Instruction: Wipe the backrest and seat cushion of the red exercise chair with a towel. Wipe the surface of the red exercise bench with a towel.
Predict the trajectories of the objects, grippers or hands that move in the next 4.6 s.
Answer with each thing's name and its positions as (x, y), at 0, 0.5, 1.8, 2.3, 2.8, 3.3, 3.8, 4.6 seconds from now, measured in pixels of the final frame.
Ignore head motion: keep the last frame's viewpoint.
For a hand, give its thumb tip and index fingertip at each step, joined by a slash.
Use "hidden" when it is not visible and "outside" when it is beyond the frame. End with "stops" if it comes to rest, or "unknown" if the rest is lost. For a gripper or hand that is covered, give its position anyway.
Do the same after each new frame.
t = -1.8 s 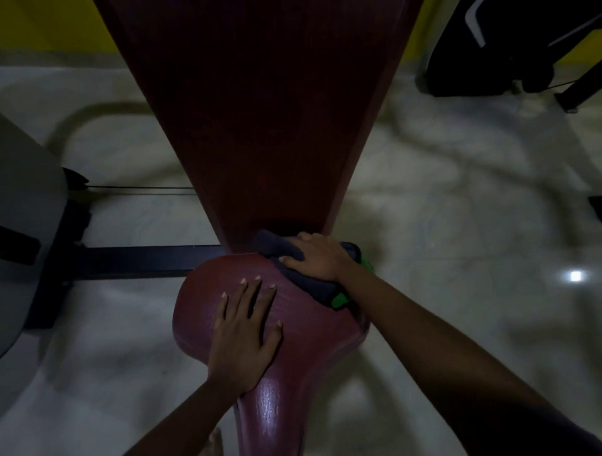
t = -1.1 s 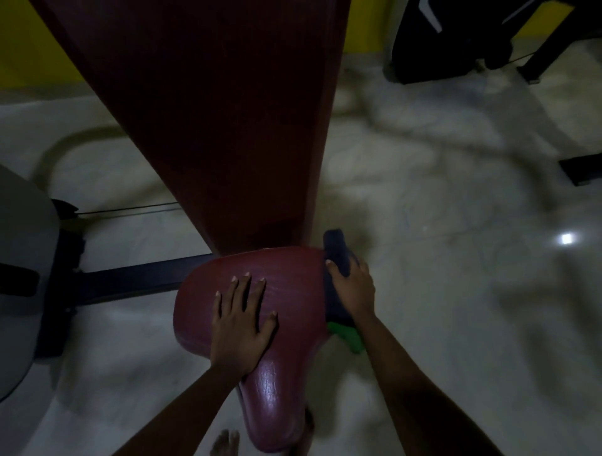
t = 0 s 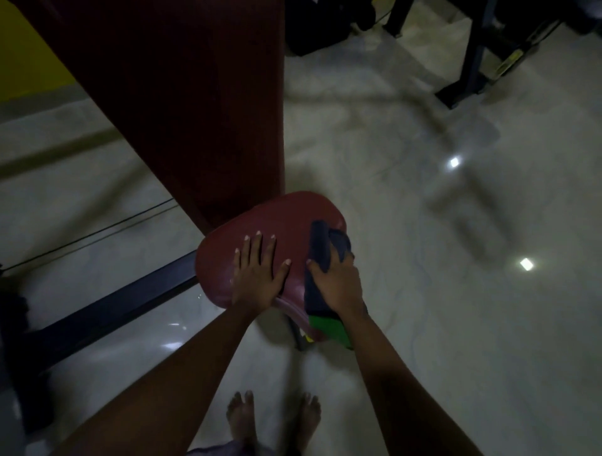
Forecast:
dark blue and green towel: (327, 280) (323, 300) (220, 271) (254, 220) (302, 253) (339, 392) hidden hidden
left hand: (286, 261)/(270, 233) (245, 293)/(232, 276) (258, 300)/(268, 301) (261, 291)/(270, 289) (264, 293)/(274, 292) outside/(246, 454) unknown
right hand: (309, 259)/(329, 238) (300, 346)/(285, 304) (216, 297)/(198, 304) (234, 230)/(219, 219) (288, 261)/(262, 255) (308, 401)/(261, 389) unknown

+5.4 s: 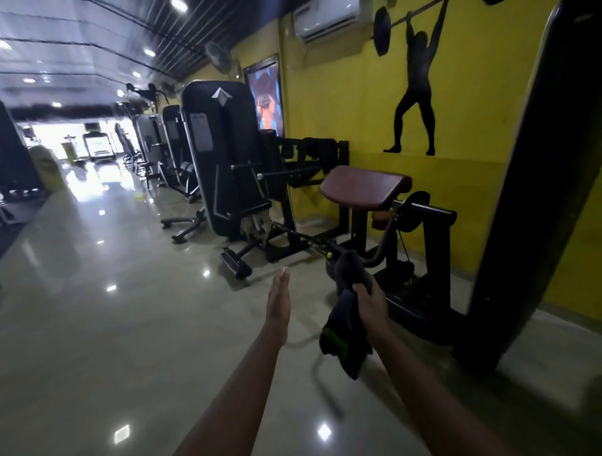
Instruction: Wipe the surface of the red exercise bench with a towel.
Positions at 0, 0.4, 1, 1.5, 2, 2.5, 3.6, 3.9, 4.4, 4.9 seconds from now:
dark blue and green towel: (347, 312) (294, 236) (278, 197) (306, 183) (327, 178) (335, 173) (331, 185) (349, 187) (356, 175) (341, 187)
left hand: (285, 270)/(285, 265) (261, 211)/(264, 212) (259, 179)/(264, 182) (291, 168)/(295, 170) (322, 171)/(325, 174) (324, 171)/(334, 181) (323, 177)/(326, 179) (333, 182)/(339, 179) stops
right hand: (356, 283)/(357, 269) (300, 219)/(305, 213) (283, 186)/(288, 183) (311, 173)/(315, 172) (326, 176)/(331, 170) (333, 171)/(337, 167) (328, 183)/(334, 180) (348, 182)/(356, 179) (351, 169)/(356, 165) (337, 184)/(342, 180)

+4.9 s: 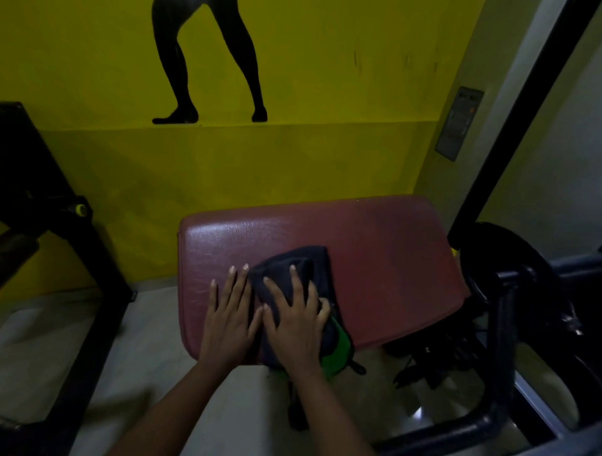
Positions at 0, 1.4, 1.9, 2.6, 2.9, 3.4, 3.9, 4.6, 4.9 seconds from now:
dark blue and green towel: (301, 308) (423, 290) (428, 226) (444, 253) (448, 300) (371, 339) (348, 348) (175, 430) (191, 455)
left hand: (261, 303)/(249, 276) (365, 286)/(359, 255) (386, 276)/(385, 244) (386, 277)/(384, 245) (386, 276)/(383, 244) (316, 311)/(324, 282) (257, 329)/(270, 298) (157, 374)/(170, 348) outside/(155, 446)
right hand: (275, 305)/(277, 279) (397, 273)/(400, 252) (419, 202)/(420, 187) (437, 235)/(442, 216) (451, 274)/(465, 269) (377, 314)/(407, 318) (370, 323)/(395, 323) (183, 386)/(208, 354) (160, 403)/(173, 365)

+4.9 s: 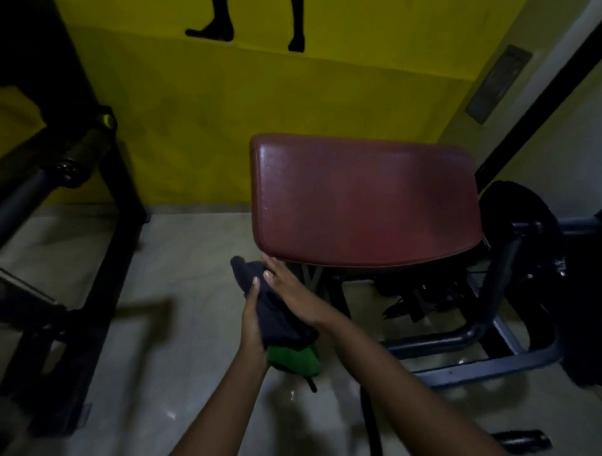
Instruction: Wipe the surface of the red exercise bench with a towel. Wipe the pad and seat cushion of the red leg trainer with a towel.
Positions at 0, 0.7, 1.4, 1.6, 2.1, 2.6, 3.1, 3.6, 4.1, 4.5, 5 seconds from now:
dark blue and green towel: (277, 315) (277, 267) (253, 229) (253, 205) (256, 192) (239, 195) (184, 183) (208, 123) (261, 103) (303, 103) (340, 124)
left hand: (228, 314)/(239, 312) (257, 246)/(262, 245) (259, 182)/(247, 188) (261, 159)/(250, 164) (256, 154)/(245, 159) (231, 145)/(230, 160) (186, 137)/(205, 148) (209, 87)/(223, 96) (250, 66)/(253, 72) (307, 77)/(313, 83) (359, 98)/(368, 107)
right hand: (262, 275)/(262, 253) (322, 235)/(311, 210) (306, 209)/(307, 183) (288, 169)/(298, 148) (287, 170)/(296, 146) (279, 166)/(289, 146) (176, 148)/(189, 151) (206, 104)/(216, 101) (267, 86)/(273, 89) (314, 99)/(314, 96) (351, 120)/(353, 118)

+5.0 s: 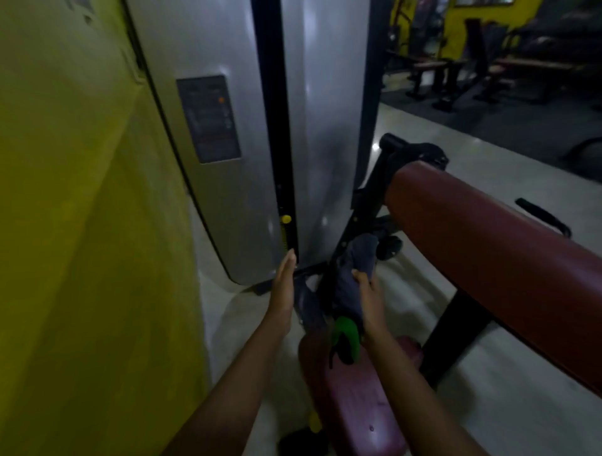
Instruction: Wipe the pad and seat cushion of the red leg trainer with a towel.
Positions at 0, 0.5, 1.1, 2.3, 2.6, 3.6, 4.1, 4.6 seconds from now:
dark blue and green towel: (350, 296) (412, 288) (455, 222) (511, 270) outside hidden hidden (452, 286)
left hand: (293, 257)/(293, 248) (407, 219)/(411, 204) (444, 179)/(459, 165) (499, 220)/(535, 213) (536, 256)/(589, 239) (542, 259)/(600, 245) (521, 260)/(571, 242) (500, 255)/(550, 236)
right hand: (354, 273)/(351, 269) (428, 271)/(446, 266) (437, 204)/(475, 191) (501, 247)/(550, 246) outside unknown

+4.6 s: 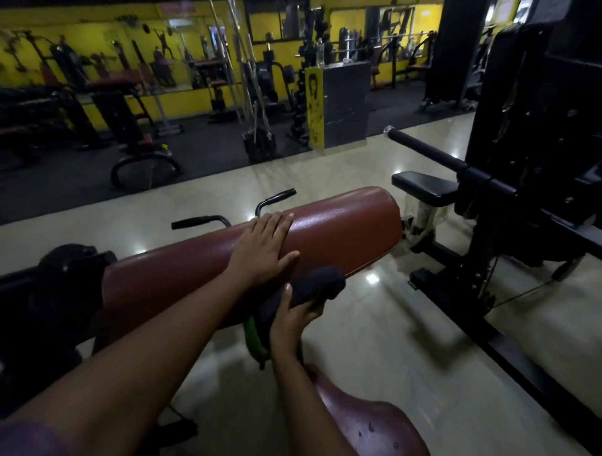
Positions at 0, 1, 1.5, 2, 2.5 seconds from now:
dark blue and green towel: (292, 306) (268, 297) (244, 276) (200, 284) (141, 296)
left hand: (297, 252)/(286, 216) (262, 274)/(228, 282) (256, 236)/(226, 240) (209, 241)/(169, 250) (141, 253)/(91, 265)
right hand: (290, 286)/(320, 292) (286, 248)/(267, 233) (285, 248)/(266, 229) (278, 244)/(259, 228) (217, 240)/(214, 236)

